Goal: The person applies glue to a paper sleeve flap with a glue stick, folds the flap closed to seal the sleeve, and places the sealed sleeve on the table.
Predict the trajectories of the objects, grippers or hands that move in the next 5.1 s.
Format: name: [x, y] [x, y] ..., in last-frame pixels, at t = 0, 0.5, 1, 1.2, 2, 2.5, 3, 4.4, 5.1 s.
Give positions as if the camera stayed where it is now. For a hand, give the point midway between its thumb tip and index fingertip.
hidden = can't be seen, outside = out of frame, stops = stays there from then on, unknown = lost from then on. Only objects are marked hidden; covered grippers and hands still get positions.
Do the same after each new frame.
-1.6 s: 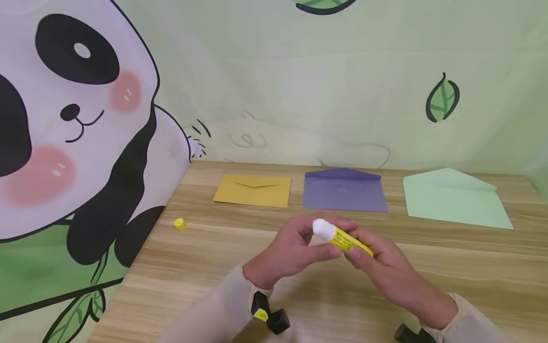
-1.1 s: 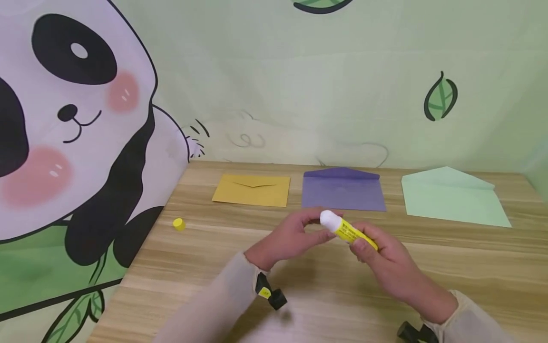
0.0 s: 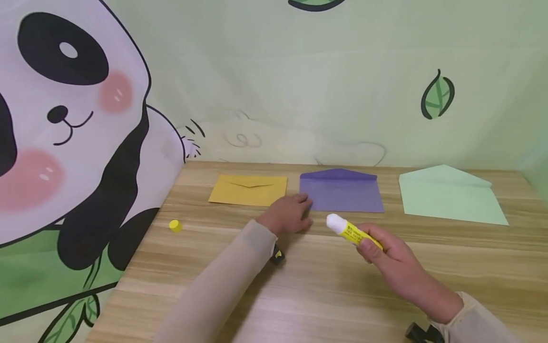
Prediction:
yellow glue stick: [355, 234] [359, 237] [367, 232] [367, 233] [369, 236] [369, 237] [367, 238] [332, 227] [310, 222]
purple envelope: [341, 192] [339, 198] [340, 209] [339, 213] [339, 231] [338, 243] [338, 243] stops
left hand: [306, 206] [304, 210] [303, 224] [303, 227] [298, 240] [301, 253] [301, 250] [299, 234] [299, 233]
right hand: [346, 234] [349, 236] [357, 233] [358, 232] [359, 234] [358, 237] [357, 236] [320, 224] [299, 219]

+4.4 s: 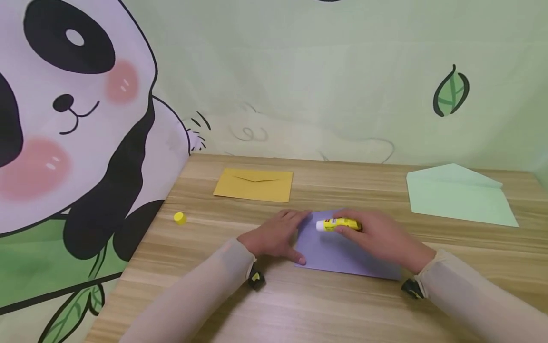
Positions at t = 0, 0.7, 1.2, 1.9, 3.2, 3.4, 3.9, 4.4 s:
yellow glue stick: [338, 225] [315, 219] [311, 218] [329, 220] [393, 227] [398, 228] [394, 227] [365, 223]
right hand: [326, 221] [304, 216] [304, 216] [320, 218] [380, 226] [383, 226] [378, 225] [354, 223]

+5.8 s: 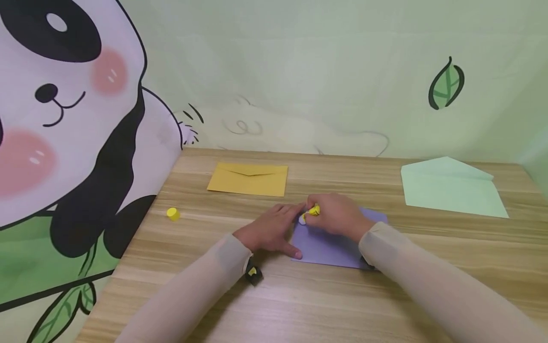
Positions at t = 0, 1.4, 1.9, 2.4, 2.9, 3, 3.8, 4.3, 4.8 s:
yellow glue stick: [310, 214] [353, 219] [375, 221] [392, 221] [372, 218] [365, 217] [325, 217] [344, 218] [372, 212]
right hand: [303, 212] [344, 217] [363, 220] [377, 220] [358, 218] [352, 217] [315, 213] [333, 215] [357, 207]

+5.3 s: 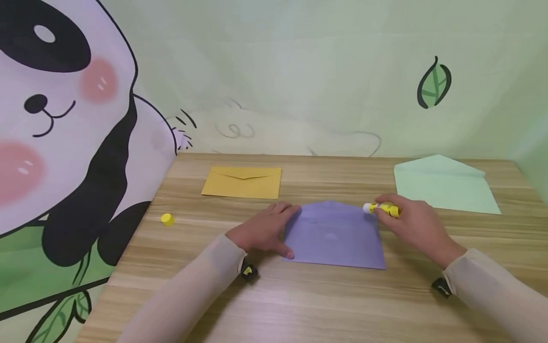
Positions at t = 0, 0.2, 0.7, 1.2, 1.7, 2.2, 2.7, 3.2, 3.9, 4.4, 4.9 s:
left hand: [293, 226] [293, 224] [294, 223] [295, 228] [294, 231] [295, 228] [303, 228] [308, 233] [315, 235] [319, 237] [329, 232]

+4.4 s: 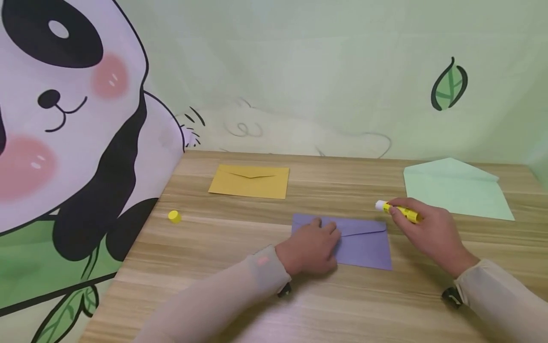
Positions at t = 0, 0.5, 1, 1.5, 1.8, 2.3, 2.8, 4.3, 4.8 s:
purple envelope: [340, 242] [339, 242] [340, 242] [340, 243] [339, 243] [340, 243] [340, 244] [337, 237] [337, 231]
left hand: [326, 239] [336, 234] [345, 236] [352, 239] [357, 241] [363, 241] [356, 243] [335, 232] [335, 227]

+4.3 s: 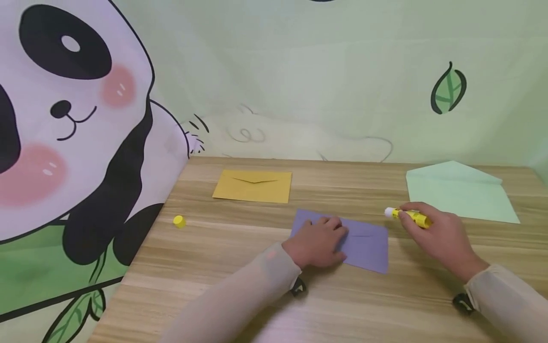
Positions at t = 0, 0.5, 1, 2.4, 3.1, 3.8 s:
purple envelope: [339, 240] [340, 234] [340, 227] [338, 200] [338, 193] [338, 193]
left hand: [338, 235] [337, 231] [330, 225] [324, 206] [324, 201] unknown

